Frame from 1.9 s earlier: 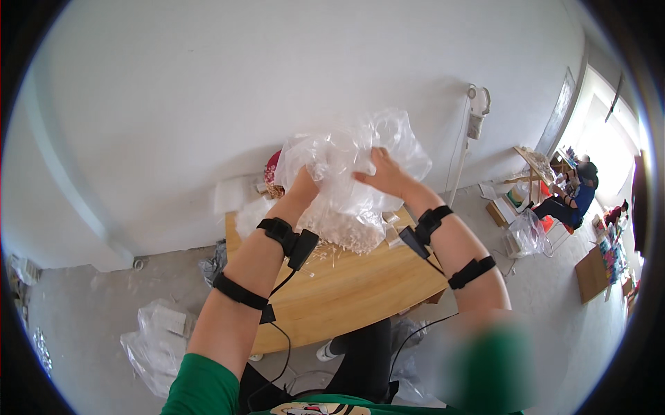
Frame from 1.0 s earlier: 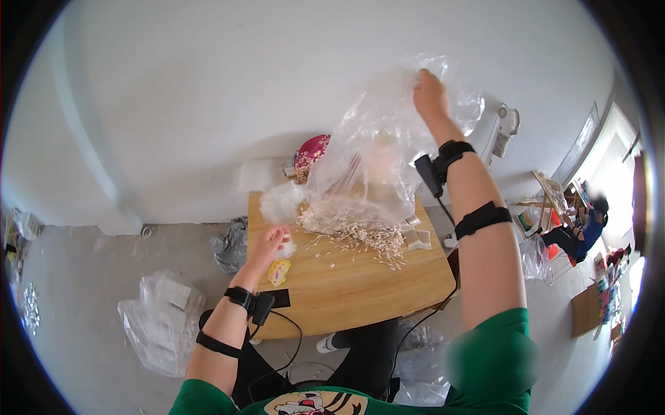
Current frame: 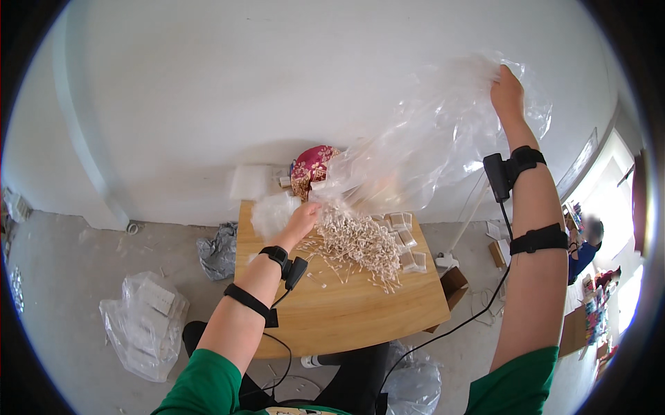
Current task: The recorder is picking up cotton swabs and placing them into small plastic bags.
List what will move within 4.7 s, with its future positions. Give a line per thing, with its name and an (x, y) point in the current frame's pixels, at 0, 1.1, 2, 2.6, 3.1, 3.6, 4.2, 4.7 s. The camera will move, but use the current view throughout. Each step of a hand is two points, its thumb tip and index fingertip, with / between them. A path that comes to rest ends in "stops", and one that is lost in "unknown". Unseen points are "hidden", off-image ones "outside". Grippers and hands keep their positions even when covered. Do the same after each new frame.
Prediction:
large clear plastic bag: (426, 145) (434, 134) (287, 311) (136, 303) (171, 252) (215, 247) stops
left hand: (317, 211)/(320, 205) (311, 195)/(310, 179) (248, 315)/(249, 299) (150, 317)/(150, 307) (175, 255)/(167, 257) (197, 282)/(191, 280) (221, 405)/(222, 394) unknown
right hand: (497, 78)/(498, 65) (519, 92)/(526, 79) (293, 325)/(281, 319) (323, 312)/(330, 299) (324, 323)/(328, 310) (326, 323)/(332, 310) (318, 314)/(324, 304) (317, 311)/(323, 301)

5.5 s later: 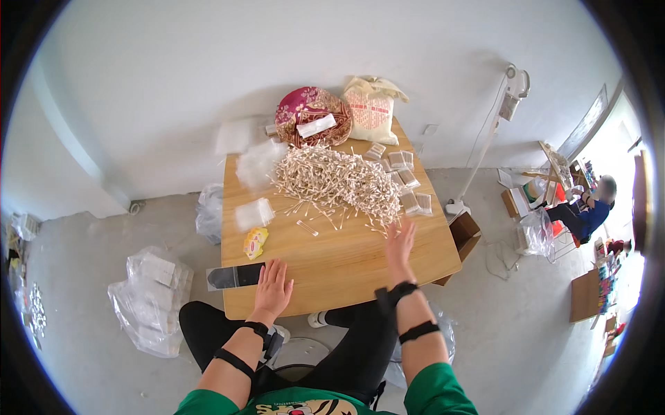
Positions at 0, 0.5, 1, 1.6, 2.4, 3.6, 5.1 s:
heap of cotton swabs: (336, 183) (330, 181) (323, 186) (322, 175) (325, 182) stops
right hand: (390, 224)/(400, 216) (375, 191)/(382, 183) (310, 235)/(306, 219) (316, 205)/(313, 191) (329, 257)/(330, 251) (306, 233)/(309, 230) (322, 233)/(322, 228)

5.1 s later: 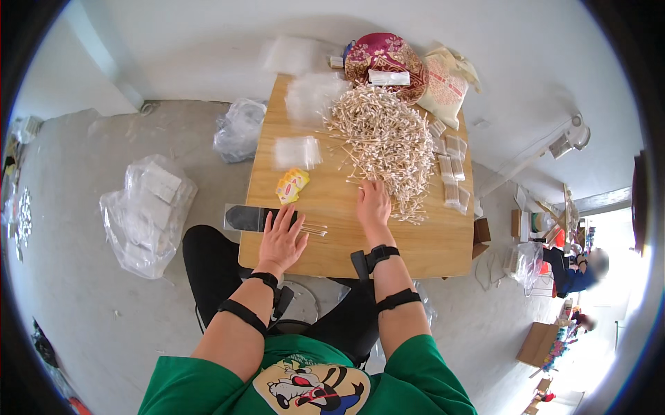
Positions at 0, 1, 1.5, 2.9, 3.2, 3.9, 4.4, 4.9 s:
right hand: (361, 191)/(363, 186) (333, 216)/(333, 212) (341, 214)/(342, 211) (324, 216)/(325, 214) (361, 193)/(364, 186) (353, 187)/(358, 181) (339, 214)/(340, 212) (324, 227)/(325, 225)

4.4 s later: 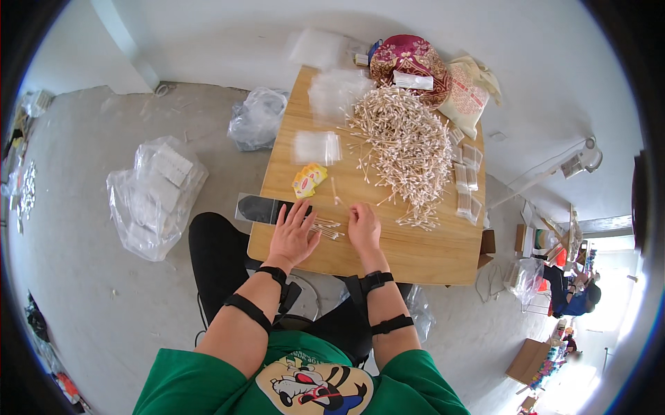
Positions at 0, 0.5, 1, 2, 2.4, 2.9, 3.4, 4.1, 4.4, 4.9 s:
right hand: (351, 212)/(351, 210) (334, 224)/(335, 222) (330, 206)/(334, 205) (331, 219)/(333, 216) (343, 213)/(345, 213) (332, 226)/(334, 223) (336, 222)/(339, 219) (344, 219)/(344, 217) (350, 219)/(350, 217) (344, 231)/(357, 213)

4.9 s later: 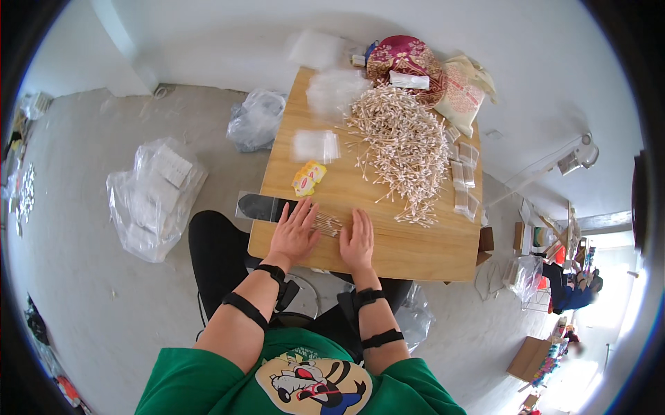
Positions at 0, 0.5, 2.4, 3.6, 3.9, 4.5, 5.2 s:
right hand: (343, 229)/(355, 211) (320, 233)/(333, 208) (338, 236)/(334, 229) (334, 234)/(335, 220) (335, 233)/(336, 220) (384, 223)/(389, 215) (330, 211)/(331, 210)

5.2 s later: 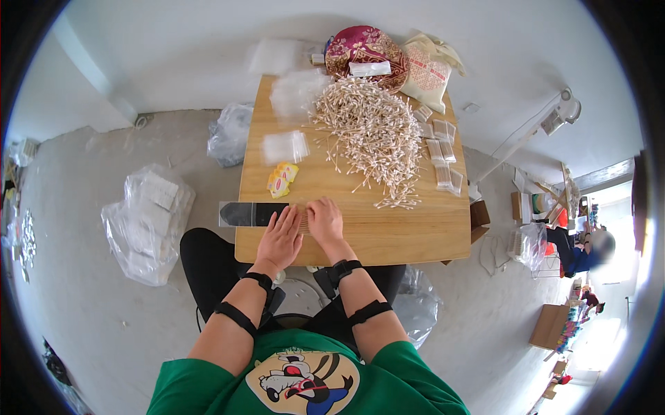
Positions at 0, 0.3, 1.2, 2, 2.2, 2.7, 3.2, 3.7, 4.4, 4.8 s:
small row of cotton swabs: (303, 220) (305, 224) (305, 224) (305, 224) (305, 224) (305, 224) (306, 224) (301, 220) (278, 216) (265, 214)
left hand: (302, 236)/(300, 212) (300, 236)/(299, 213) (300, 236)/(300, 212) (299, 237)/(298, 212) (300, 236)/(300, 212) (288, 237)/(286, 213) (299, 235)/(298, 210) (303, 232)/(298, 208) (256, 216)/(251, 213) (255, 217)/(252, 217)
right hand: (311, 208)/(311, 207) (361, 202)/(360, 194) (380, 202)/(382, 199) (382, 193)/(387, 181) (491, 237)/(496, 231) (488, 248)/(494, 247) (308, 238)/(319, 211) (306, 232)/(310, 207) unknown

